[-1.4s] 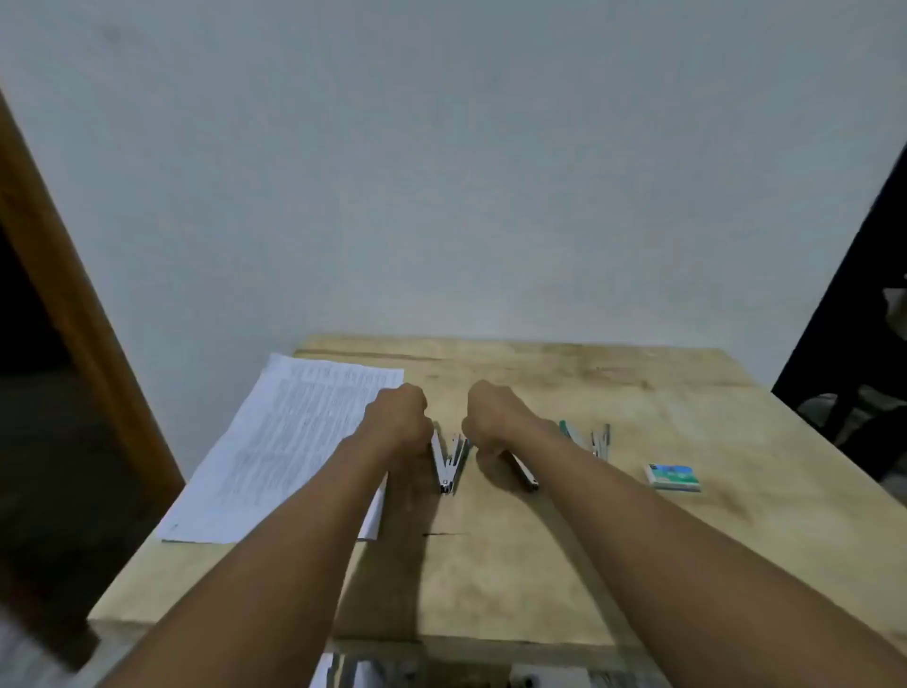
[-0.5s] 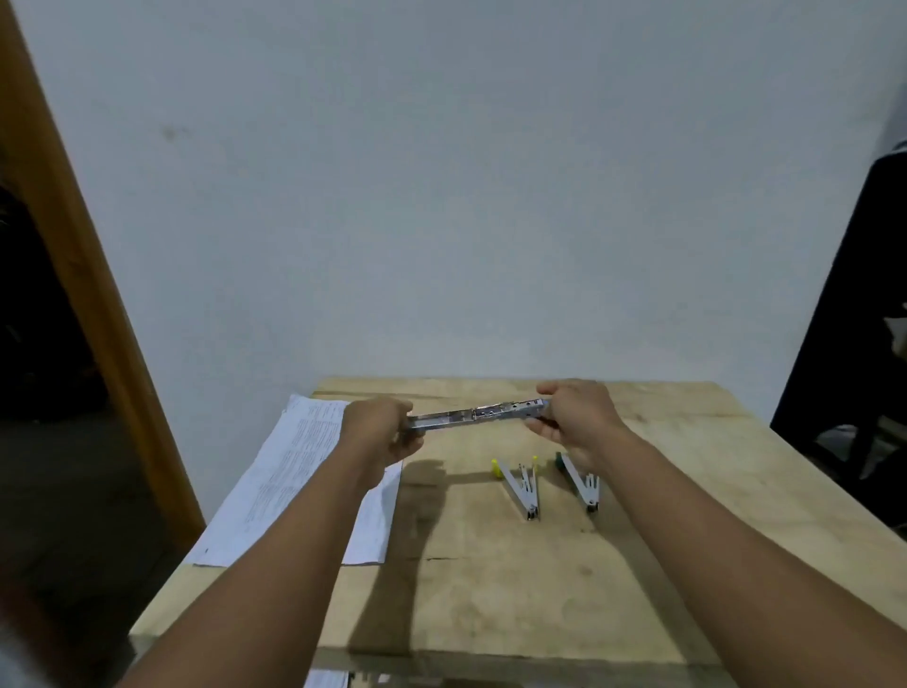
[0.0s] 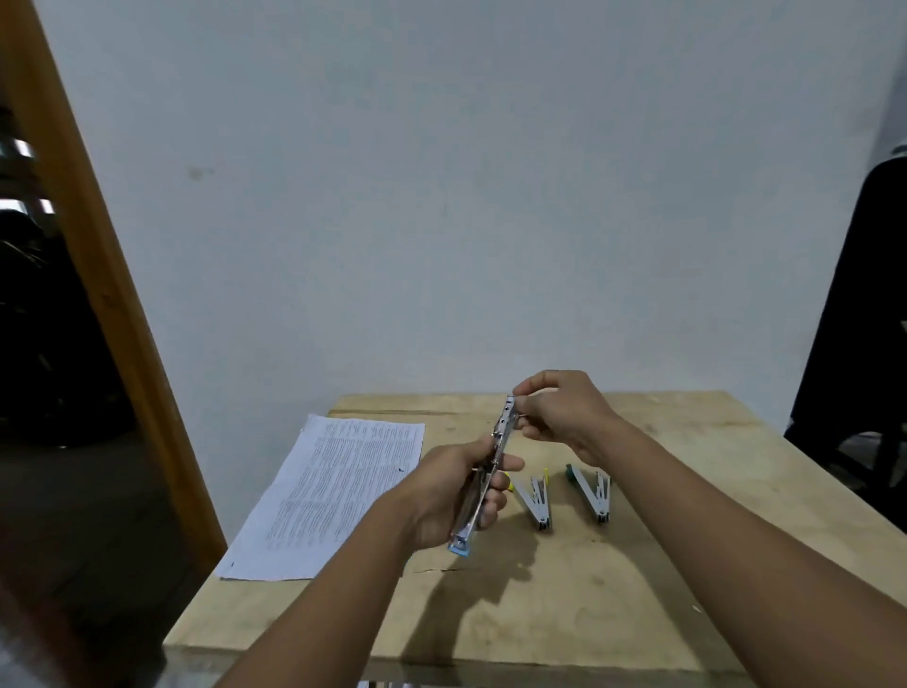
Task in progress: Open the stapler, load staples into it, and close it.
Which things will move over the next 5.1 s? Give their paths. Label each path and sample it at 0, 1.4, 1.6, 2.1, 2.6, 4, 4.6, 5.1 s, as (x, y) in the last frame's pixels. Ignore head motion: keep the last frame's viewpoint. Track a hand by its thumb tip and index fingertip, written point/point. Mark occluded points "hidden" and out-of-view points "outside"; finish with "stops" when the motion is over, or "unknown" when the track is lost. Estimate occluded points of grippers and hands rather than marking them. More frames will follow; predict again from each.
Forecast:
blue-tipped metal stapler: (486, 475) (452, 496) (444, 489) (452, 493) (472, 503) (476, 498) (477, 493) (479, 491)
left hand: (490, 436)/(519, 472) (457, 453)/(463, 471) (447, 453)/(455, 473) (469, 464)/(462, 482) (492, 472)/(487, 490) (498, 472)/(489, 489) (500, 470)/(494, 486) (502, 468)/(496, 484)
right hand: (519, 406)/(516, 401) (470, 435)/(455, 438) (476, 429)/(457, 401) (493, 442)/(484, 402) (538, 457)/(505, 448) (555, 432)/(518, 429) (533, 451)/(500, 436) (535, 452)/(499, 437)

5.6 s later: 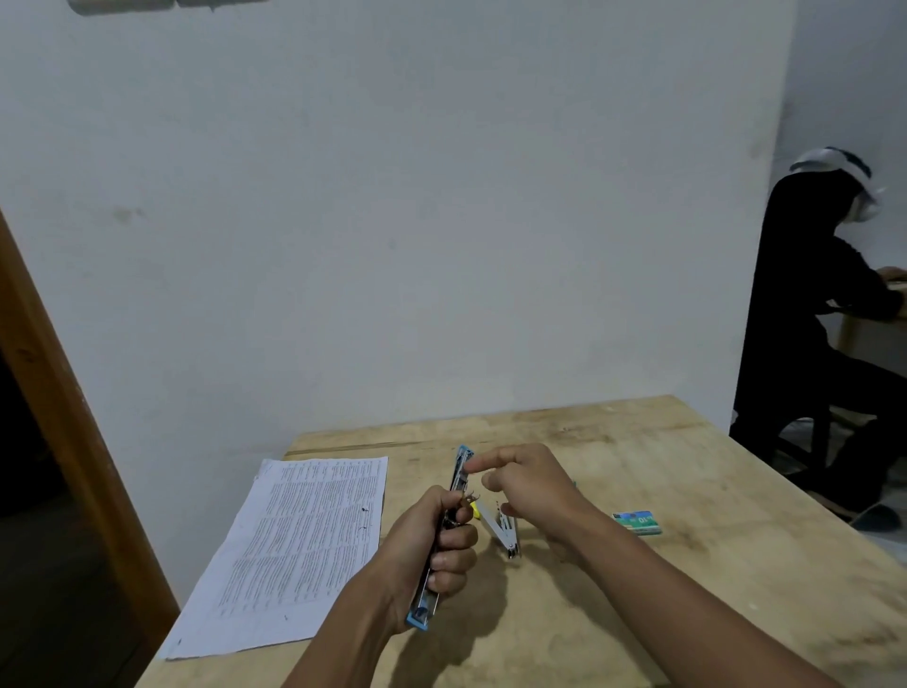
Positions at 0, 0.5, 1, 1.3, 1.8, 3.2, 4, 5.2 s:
blue-tipped metal stapler: (445, 528) (502, 470) (491, 459) (463, 535) (513, 590) (519, 594) stops
small blue-green staple box: (638, 522) (638, 522) (638, 522) (638, 522) (638, 522) (647, 539) (651, 545) (658, 540)
left hand: (466, 501)/(460, 518) (495, 483)/(476, 475) (486, 465)/(466, 472) (488, 535)/(476, 548) (489, 586)/(476, 581) (634, 541)/(622, 528) (620, 530)/(614, 534) (631, 525)/(627, 522)
right hand: (492, 480)/(465, 473) (541, 467)/(498, 487) (542, 473)/(523, 486) (530, 536)/(503, 517) (525, 596)/(553, 593) (650, 546)/(629, 528) (678, 538)/(651, 536) (653, 540)/(651, 537)

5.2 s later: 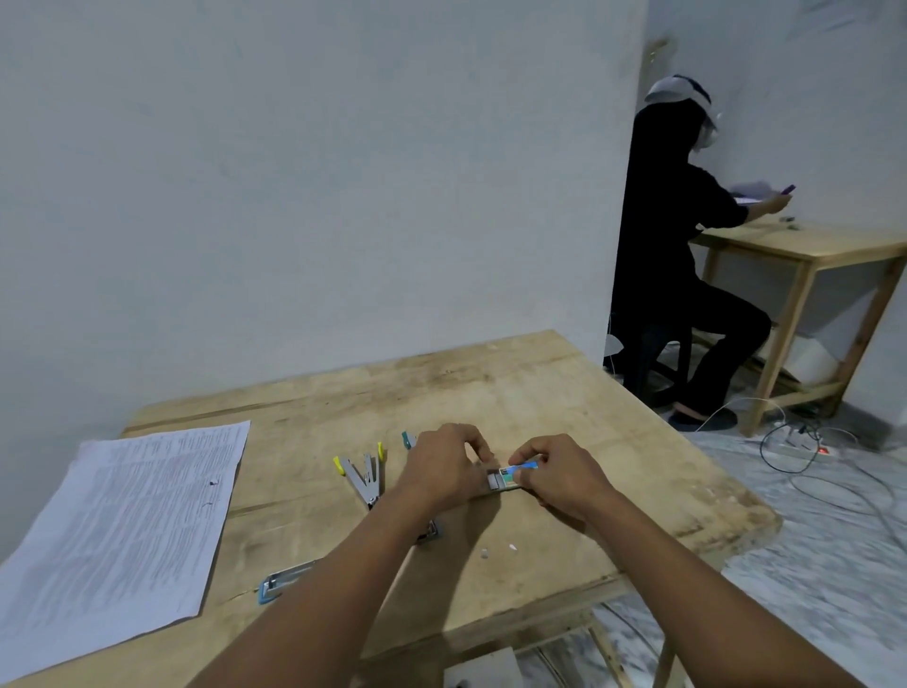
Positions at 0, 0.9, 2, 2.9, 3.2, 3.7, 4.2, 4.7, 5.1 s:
blue-tipped metal stapler: (300, 575) (300, 575) (300, 575) (300, 575) (300, 575) (319, 579) stops
small blue-green staple box: (513, 475) (503, 482) (501, 478) hidden hidden (491, 478) stops
strip of metal staples: hidden hidden hidden (409, 454) (391, 479) (393, 523) (382, 537) stops
left hand: (490, 464)/(487, 462) (438, 462)/(444, 460) (435, 443)/(443, 455) (396, 459)/(399, 460) (383, 483)/(374, 473) (362, 545)/(365, 538) (369, 543)/(374, 543) stops
right hand: (514, 474)/(512, 472) (519, 472)/(512, 470) (493, 490)/(494, 470) (433, 449)/(428, 445) (393, 477)/(393, 471) (401, 519)/(400, 526) (390, 528)/(390, 536) (392, 525)/(390, 531) (386, 530)/(381, 534)

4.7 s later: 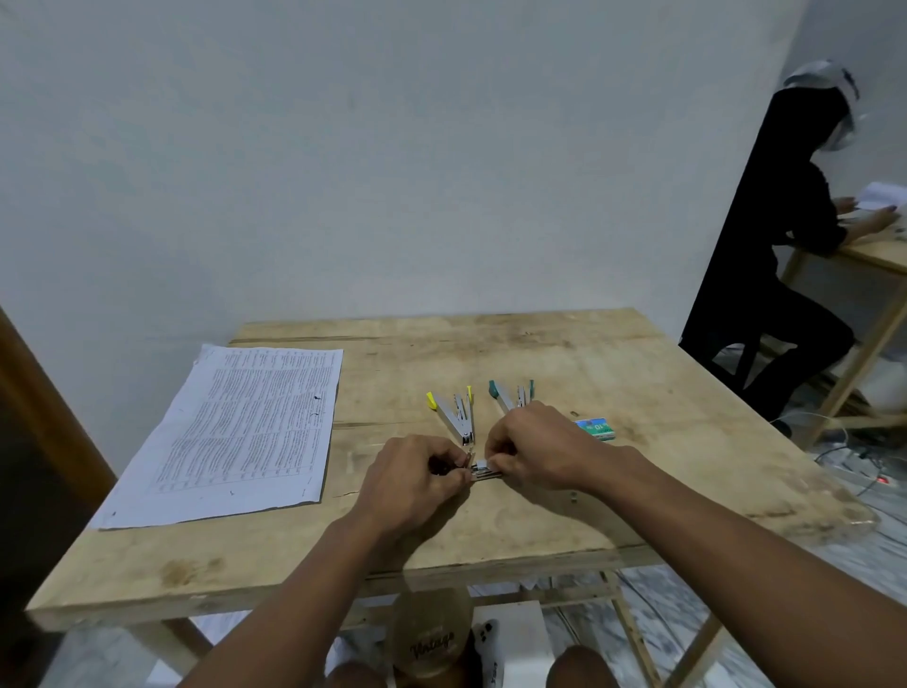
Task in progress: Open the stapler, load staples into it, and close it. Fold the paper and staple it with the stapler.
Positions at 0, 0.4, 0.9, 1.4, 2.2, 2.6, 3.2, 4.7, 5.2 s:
blue-tipped metal stapler: (471, 474) (467, 474) (470, 474) (481, 471) (476, 469) (475, 474) (477, 469) (490, 448) (402, 416)
left hand: (470, 466)/(474, 465) (469, 467)/(473, 464) (470, 466)/(474, 464) (468, 467)/(472, 466) (472, 466)/(474, 460) (472, 466)/(476, 469) (470, 465)/(483, 464) (467, 463)/(476, 450) (378, 430)/(410, 432)
right hand: (491, 456)/(487, 461) (485, 459)/(477, 463) (490, 454)/(477, 457) (542, 442)/(519, 453) (478, 440)/(470, 445) (489, 456)/(487, 464) (496, 459)/(495, 462) (509, 468)/(507, 412) (390, 398)/(405, 408)

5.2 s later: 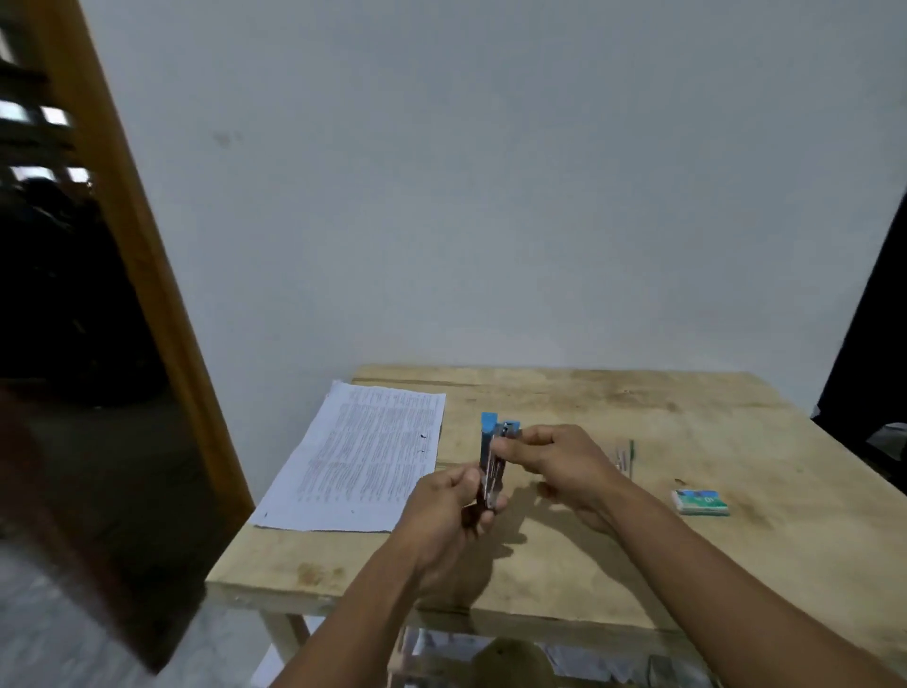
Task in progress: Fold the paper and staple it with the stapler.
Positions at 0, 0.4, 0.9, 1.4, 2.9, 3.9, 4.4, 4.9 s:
blue-tipped metal stapler: (495, 460) (445, 435) (430, 418) (458, 411) (469, 391) (420, 437) (420, 442) (442, 436)
printed white paper: (361, 458) (361, 458) (368, 461) (374, 428) (395, 401) (352, 380) (373, 373) (356, 375)
left hand: (475, 470)/(504, 476) (358, 461)/(377, 457) (314, 439)/(291, 426) (312, 420)/(320, 414) (381, 402)/(391, 393) (344, 380)/(345, 374) (362, 375)/(374, 374) (346, 378)/(345, 368)
right hand: (488, 441)/(501, 452) (443, 415)/(437, 431) (411, 445)/(438, 438) (438, 428)/(441, 430) (428, 397)/(433, 393) (399, 395)/(393, 443) (388, 405)/(390, 443) (402, 400)/(406, 430)

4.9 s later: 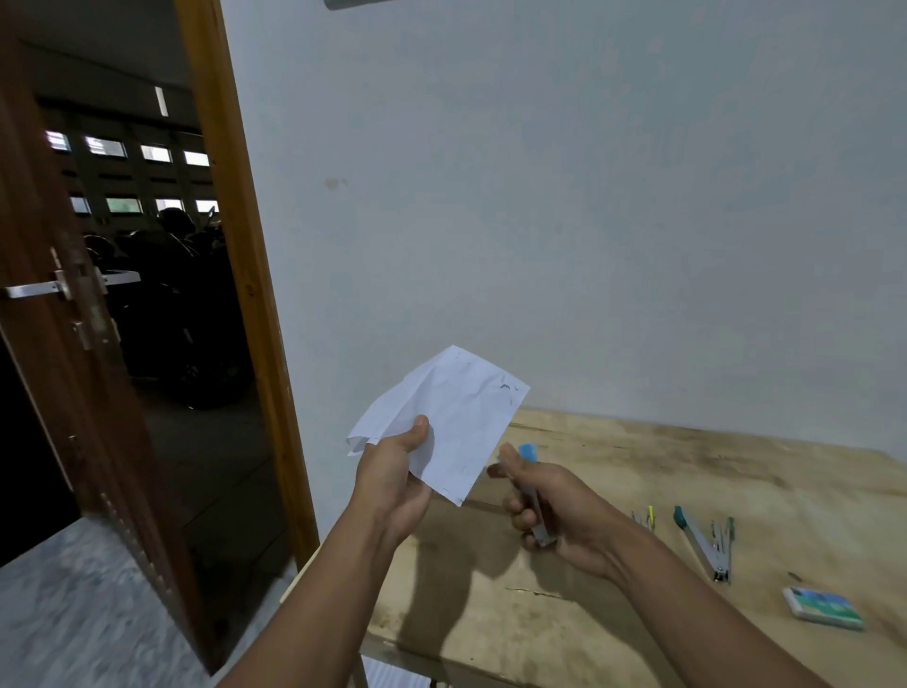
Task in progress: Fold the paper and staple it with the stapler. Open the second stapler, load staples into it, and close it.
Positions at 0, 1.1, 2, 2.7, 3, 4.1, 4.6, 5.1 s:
blue-tipped metal stapler: (533, 496) (489, 504) (534, 508) (539, 494) (546, 490) stops
yellow-tipped metal stapler: (645, 519) (645, 519) (645, 519) (645, 519) (627, 539) (631, 477) (625, 522) (644, 530)
printed white paper: (446, 420) (435, 497) stops
left hand: (436, 422)/(436, 411) (388, 499)/(378, 484) (540, 530)/(530, 532) (542, 512)/(532, 506) (575, 512)/(571, 486) (565, 469)/(566, 465) (640, 492)/(662, 517) (646, 482)/(661, 521)
right hand: (491, 451)/(491, 481) (489, 523)/(502, 522) (526, 504)/(539, 510) (529, 483)/(550, 498) (632, 484)/(634, 481) (703, 493)/(684, 480) (675, 470)/(662, 454) (682, 458)/(662, 459)

